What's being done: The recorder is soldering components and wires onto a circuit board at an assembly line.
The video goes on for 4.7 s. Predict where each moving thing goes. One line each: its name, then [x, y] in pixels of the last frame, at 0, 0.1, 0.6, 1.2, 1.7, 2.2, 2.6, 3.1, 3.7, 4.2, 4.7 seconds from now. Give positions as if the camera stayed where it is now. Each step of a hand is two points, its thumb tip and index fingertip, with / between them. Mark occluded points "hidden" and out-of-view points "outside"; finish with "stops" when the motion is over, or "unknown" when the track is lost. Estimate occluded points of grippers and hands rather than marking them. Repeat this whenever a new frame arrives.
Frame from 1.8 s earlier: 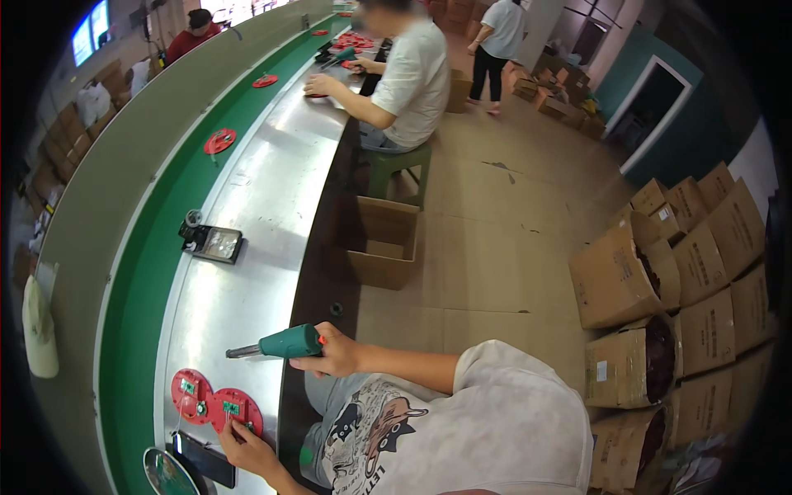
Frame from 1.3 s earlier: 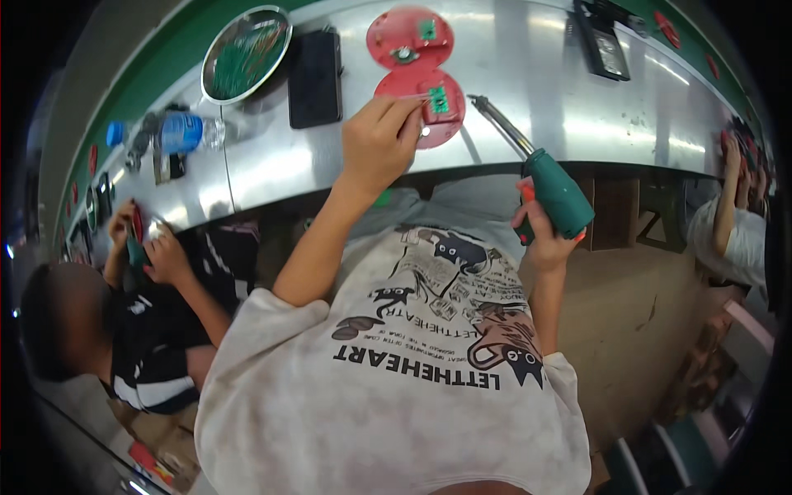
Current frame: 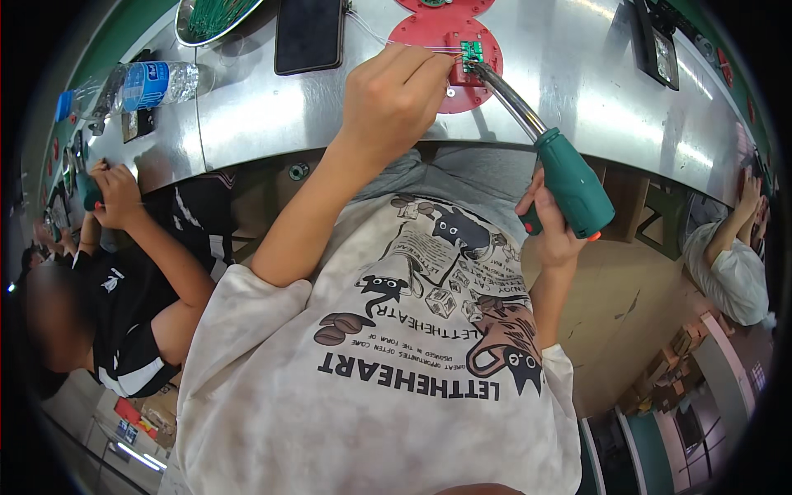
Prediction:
green soldering gun: [570, 182] [574, 178] [579, 180] [648, 115] [646, 111] [647, 110] [648, 114] [647, 113] [647, 113] [646, 115] [583, 99]
red disc with circuit board: [444, 4] [444, 4] [444, 4] [444, 4] [444, 4] [422, 11] stops
thin short wire: hidden hidden hidden hidden hidden hidden hidden hidden outside outside [435, 5]
left hand: [438, 72]/[445, 64] [436, 74]/[444, 65] [433, 70]/[435, 64] [435, 74]/[443, 29] unknown
right hand: [539, 193]/[544, 160] [543, 190]/[547, 155] [551, 185]/[558, 149] [641, 114]/[617, 99] [637, 108]/[614, 97] [636, 107]/[615, 96] [636, 108]/[615, 99] [635, 108]/[613, 98] [634, 108]/[614, 97] [632, 114]/[614, 98] [557, 113]/[555, 83]

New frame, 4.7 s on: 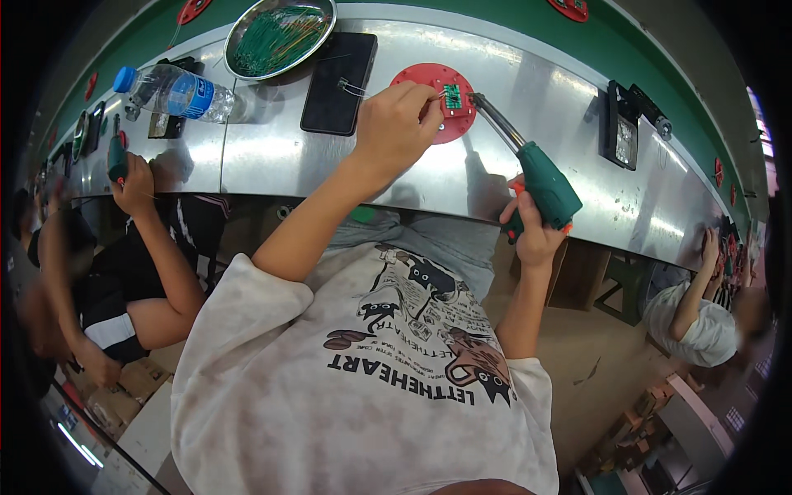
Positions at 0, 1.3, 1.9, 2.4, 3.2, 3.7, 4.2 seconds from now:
green soldering gun: [546, 183] [555, 178] [554, 183] [553, 181] [542, 177] [588, 172] [588, 177]
right hand: [523, 194]/[525, 169] [536, 186]/[531, 160] [532, 193]/[533, 162] [527, 192]/[530, 165] [518, 191]/[516, 165] [574, 177]/[556, 164] [577, 180]/[558, 170]

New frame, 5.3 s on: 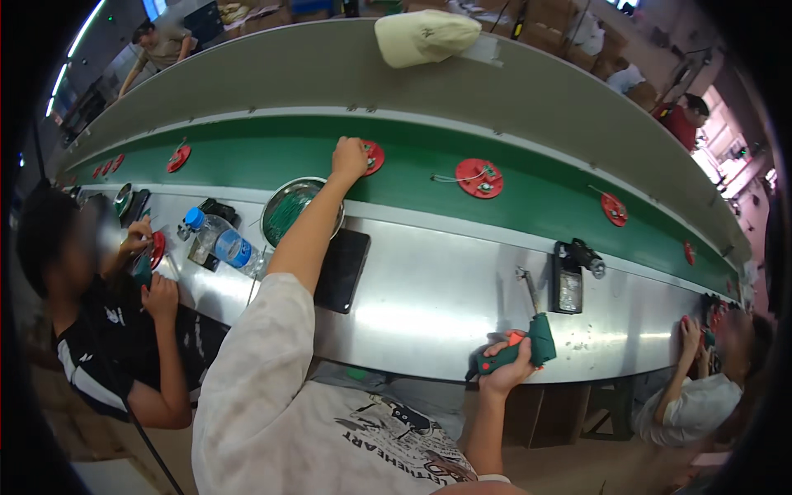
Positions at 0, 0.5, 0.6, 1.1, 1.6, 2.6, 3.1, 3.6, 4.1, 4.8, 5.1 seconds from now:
green soldering gun: [540, 339] [540, 332] [542, 335] [541, 338] [551, 341] [547, 339] [547, 338] [531, 339] [482, 365] [486, 361] [487, 358]
red disc with circuit board: [366, 157] [423, 281] [423, 297] [414, 296] [403, 291] [412, 294] stops
thin orange wire: hidden hidden hidden hidden hidden hidden [314, 200] [360, 211] [415, 289] stops
left hand: [365, 150]/[362, 148] [423, 266]/[425, 259] [421, 290]/[426, 284] [414, 289]/[412, 287] [412, 276]/[411, 271] [310, 199]/[309, 199] [306, 197]/[307, 197] [350, 219]/[354, 217] [409, 299]/[408, 295] stops
right hand: [528, 339]/[513, 335] [529, 329]/[518, 328] [531, 333]/[520, 332] [533, 337]/[517, 335] [544, 342]/[529, 336] [540, 339]/[526, 333] [538, 337]/[526, 332] [517, 341]/[510, 331] [460, 372]/[466, 351] [466, 371]/[468, 353] [467, 369]/[467, 355]

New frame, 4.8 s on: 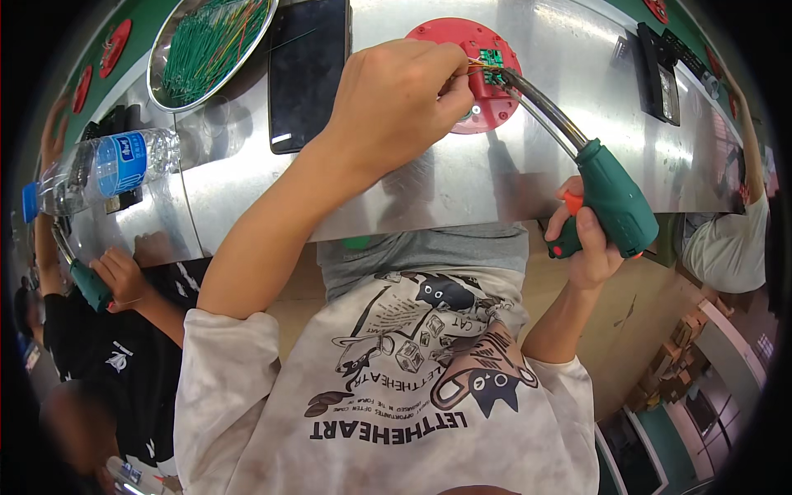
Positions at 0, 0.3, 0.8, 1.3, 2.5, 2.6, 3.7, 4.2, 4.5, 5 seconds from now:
green soldering gun: [614, 197] [616, 192] [635, 217] [624, 209] [616, 200] [623, 203] [641, 158] [602, 192] [595, 191] [623, 184]
thin orange wire: [474, 62] [475, 64] [473, 62] [455, 53] stops
left hand: [457, 82]/[451, 75] [463, 80]/[454, 79] [461, 82]/[453, 76] [454, 21]/outside [464, 89]/[465, 80] [464, 88]/[465, 80] [467, 88]/[467, 78] stops
right hand: [584, 210]/[578, 176] [587, 209]/[579, 180] [605, 227]/[598, 188] [593, 217]/[594, 172] [587, 211]/[581, 178] [594, 211]/[588, 179] [626, 161]/[606, 153] [578, 207]/[578, 173] [567, 206]/[569, 175] [603, 193]/[590, 169]

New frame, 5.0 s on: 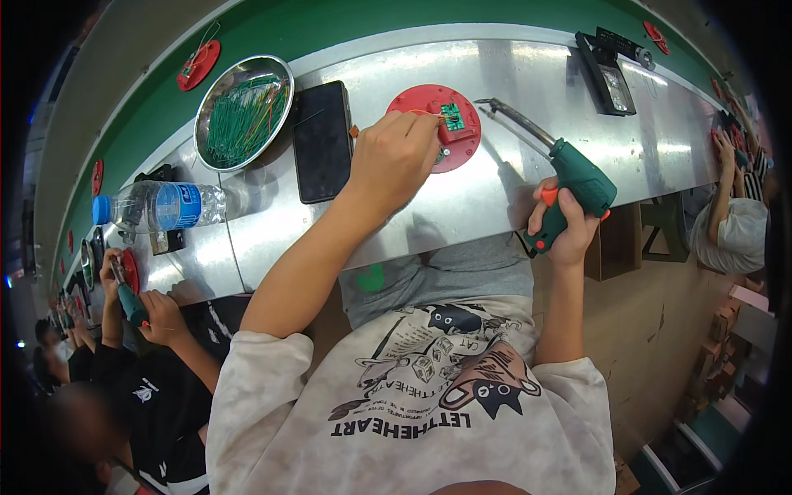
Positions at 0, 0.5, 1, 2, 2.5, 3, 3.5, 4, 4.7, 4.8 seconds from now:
green soldering gun: [580, 178] [593, 168] [597, 171] [623, 158] [609, 167] [607, 166] [634, 162] [643, 188] [636, 177] [635, 175]
red disc with circuit board: [198, 64] [198, 64] [198, 64] [198, 64] [276, 14] [475, 62] [438, 126] [404, 143] [412, 133] [412, 133]
left hand: [435, 135]/[434, 125] [436, 133]/[434, 127] [398, 95]/[395, 83] [349, 6]/[317, 6] [268, 37]/[261, 26] [390, 73]/[403, 65] [440, 109]/[420, 80] [430, 128]/[438, 95] [338, 71]/[336, 61] [286, 72]/[286, 58]
right hand: [564, 191]/[550, 176] [580, 176]/[561, 174] [583, 177]/[564, 176] [617, 162]/[597, 154] [598, 167]/[585, 160] [595, 166]/[583, 158] [625, 160]/[600, 150] [640, 183]/[615, 167] [632, 176]/[607, 164] [630, 171]/[604, 161]

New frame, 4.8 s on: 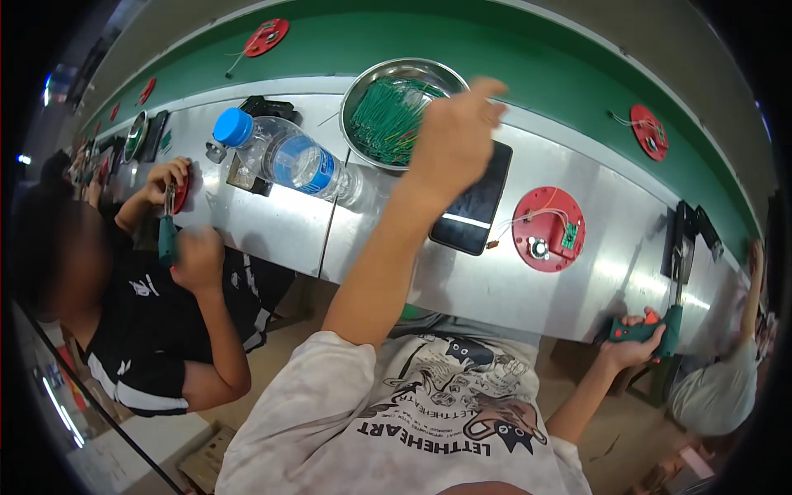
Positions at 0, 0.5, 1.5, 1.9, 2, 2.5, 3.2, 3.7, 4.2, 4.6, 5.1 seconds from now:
green soldering gun: [667, 330] [668, 331] [667, 324] [669, 321] [667, 317] [614, 325] [617, 323] [621, 325] [630, 322] [635, 319] [626, 341]
thin red wire: hidden hidden [444, 95] [449, 90] [487, 94] [562, 220] stops
left hand: [495, 116]/[498, 101] [431, 114]/[422, 110] [438, 96]/[435, 93] [447, 86]/[444, 82] [485, 98]/[485, 93] [553, 223]/[554, 216] [551, 226]/[551, 220] [550, 226]/[551, 220] [549, 227]/[549, 221] [547, 228]/[549, 224] [543, 225]/[557, 220]
right hand: [665, 326]/[652, 308] [666, 329]/[654, 311] [664, 323]/[651, 307] [663, 319]/[648, 301] [658, 319]/[645, 299] [591, 333]/[600, 304] [594, 334]/[599, 305] [599, 332]/[606, 302] [615, 328]/[611, 303] [623, 328]/[611, 307] [609, 346]/[616, 313]

